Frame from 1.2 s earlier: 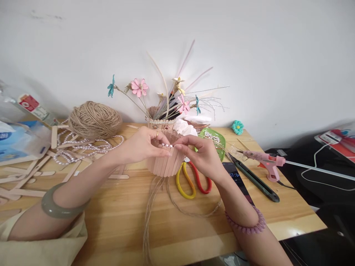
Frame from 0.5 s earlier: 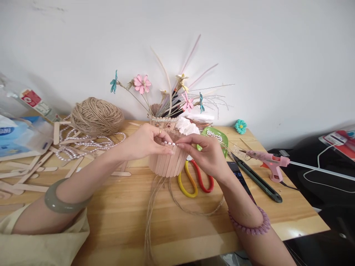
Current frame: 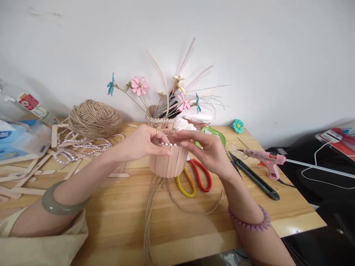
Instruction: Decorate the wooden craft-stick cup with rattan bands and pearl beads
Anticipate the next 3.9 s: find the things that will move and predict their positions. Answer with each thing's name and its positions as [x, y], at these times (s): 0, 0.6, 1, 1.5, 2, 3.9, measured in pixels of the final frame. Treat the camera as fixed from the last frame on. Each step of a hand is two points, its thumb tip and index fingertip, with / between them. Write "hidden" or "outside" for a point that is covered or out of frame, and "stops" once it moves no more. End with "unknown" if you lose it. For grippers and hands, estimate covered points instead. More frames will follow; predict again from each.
wooden craft-stick cup with pearl trim: [168, 159] [168, 161] [167, 160] [162, 142] [155, 144] [155, 144]
bunch of long jute strands: [148, 218] [148, 218] [148, 218] [148, 218] [148, 220] [182, 243]
left hand: [171, 152]/[168, 150] [171, 152]/[168, 149] [173, 151]/[170, 149] [162, 151]/[158, 150] [127, 148]/[128, 138] outside
right hand: [180, 144]/[172, 138] [177, 144]/[172, 144] [177, 144]/[174, 147] [191, 137]/[186, 129] [184, 167]/[179, 160] [185, 236]/[169, 242]

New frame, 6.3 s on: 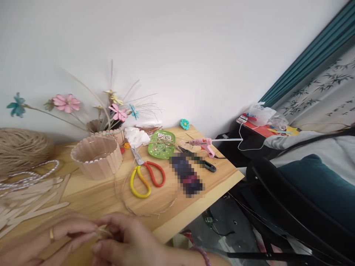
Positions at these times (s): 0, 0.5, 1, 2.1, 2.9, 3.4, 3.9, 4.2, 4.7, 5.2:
wooden craft-stick cup with pearl trim: [98, 157] [98, 157] [98, 157] [98, 157] [98, 157] [90, 154] [93, 154] [83, 157] outside outside
bunch of long jute strands: [101, 232] [95, 234] outside outside outside outside outside stops
right hand: outside/[79, 238] [164, 242]/[163, 265] [110, 202]/[129, 205] [31, 201]/[40, 193] [47, 221]/[36, 204] [94, 157]/[97, 140] [118, 147]/[118, 142] [104, 160]/[97, 149] [111, 139]/[104, 132] [109, 137]/[108, 136]

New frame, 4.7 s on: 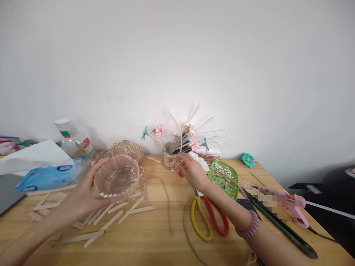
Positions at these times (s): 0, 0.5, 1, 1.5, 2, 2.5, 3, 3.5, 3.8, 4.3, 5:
wooden craft-stick cup with pearl trim: [117, 177] [111, 184] stops
small basket of artificial flowers and stems: [174, 159] [172, 164] [172, 166] [174, 167] [179, 168] [183, 167] [182, 164] [180, 162] [184, 164] stops
blue artificial flower: [206, 144] [206, 144] [206, 144] [206, 144] [206, 144] [206, 144] [206, 144] [206, 144] [208, 152] [208, 152] [207, 164]
blue artificial flower: [145, 133] [145, 133] [150, 147] [148, 144] [145, 146] [143, 150] [141, 144] stops
left hand: [116, 192]/[108, 159] [115, 199]/[114, 173] [161, 157]/[158, 152] [158, 146]/[156, 145] [161, 149]/[157, 147] [170, 158]/[166, 153] [168, 158]/[164, 151] [162, 156]/[158, 153] [159, 161]/[157, 158] [162, 160]/[158, 156] [193, 169]/[196, 159]
right hand: [181, 166]/[176, 158] [178, 163]/[177, 161] [179, 164]/[178, 162] [182, 160]/[177, 154] [168, 162]/[164, 150] [189, 138]/[184, 132] [189, 141]/[183, 139] [206, 174]/[195, 172] [200, 170]/[194, 171] [188, 158]/[188, 156] [193, 166]/[187, 164]

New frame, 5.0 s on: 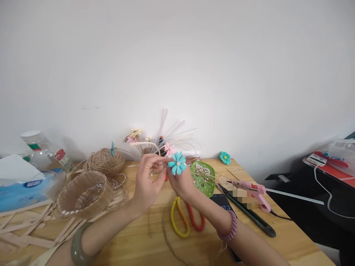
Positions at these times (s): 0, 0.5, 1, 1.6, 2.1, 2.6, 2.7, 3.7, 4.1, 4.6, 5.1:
blue artificial flower: [177, 163] [146, 159] [153, 171] [157, 175] [155, 176] [153, 171] [150, 161] [155, 167] [148, 165] [159, 178] [172, 183]
red and yellow scissors: [185, 211] [185, 211] [185, 211] [185, 211] [185, 211] [185, 211] [185, 211] [201, 208] [207, 207] [208, 210] [196, 197]
left hand: [164, 169]/[165, 160] [156, 161]/[153, 151] [154, 174]/[156, 161] [156, 179]/[158, 167] [156, 178]/[159, 167] [155, 170]/[154, 163] [150, 163]/[149, 159] [158, 168]/[156, 163] [156, 166]/[155, 163] [167, 177]/[168, 177] [175, 182]/[176, 183]
right hand: [167, 166]/[162, 166] [166, 173]/[156, 172] [171, 175]/[169, 172] [168, 178]/[164, 180] [165, 177]/[163, 177] [168, 175]/[170, 170] [207, 158]/[202, 156] unknown

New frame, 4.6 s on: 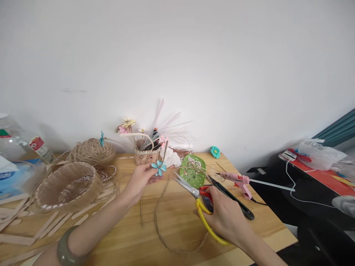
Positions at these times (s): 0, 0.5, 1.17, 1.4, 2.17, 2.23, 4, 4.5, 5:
blue artificial flower: [159, 168] [167, 172] [169, 169] [169, 169] [156, 167] [155, 167] [157, 155] [166, 154] [116, 182]
red and yellow scissors: [201, 198] [189, 187] [189, 185] [189, 185] [188, 196] [183, 197] [174, 199] stops
left hand: [162, 169]/[162, 168] [170, 173]/[170, 175] [172, 170]/[174, 171] [171, 169]/[173, 171] [156, 170]/[157, 168] [153, 170]/[154, 168] [146, 160]/[141, 152] [147, 166]/[139, 154] [82, 203]/[81, 194]
right hand: [198, 205]/[205, 196] [187, 196]/[194, 189] [189, 189]/[194, 187] [190, 189]/[193, 187] [192, 204]/[194, 199] [188, 207]/[189, 199] [160, 149]/[158, 149] [165, 155]/[161, 155] [120, 184]/[125, 191]

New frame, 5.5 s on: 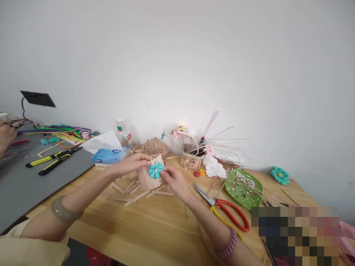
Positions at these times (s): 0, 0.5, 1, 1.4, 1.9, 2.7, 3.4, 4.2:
wooden craft-stick cup with pearl trim: [151, 172] [158, 170] [173, 165] stops
blue artificial flower: [156, 170] [162, 171] [170, 177] [169, 172] [171, 177] [219, 160] [214, 163] [212, 161]
left hand: [153, 164]/[157, 167] [162, 171]/[164, 168] [167, 177]/[174, 173] [166, 172]/[174, 167] [169, 176]/[172, 160] [172, 164]/[177, 163] [169, 164]/[175, 162] [176, 174]/[168, 153]
right hand: [160, 171]/[160, 177] [165, 175]/[166, 177] [194, 177]/[194, 181] [193, 181]/[191, 184] [176, 182]/[174, 184] [221, 162]/[221, 162] [219, 164]/[219, 165] [186, 179]/[186, 170]

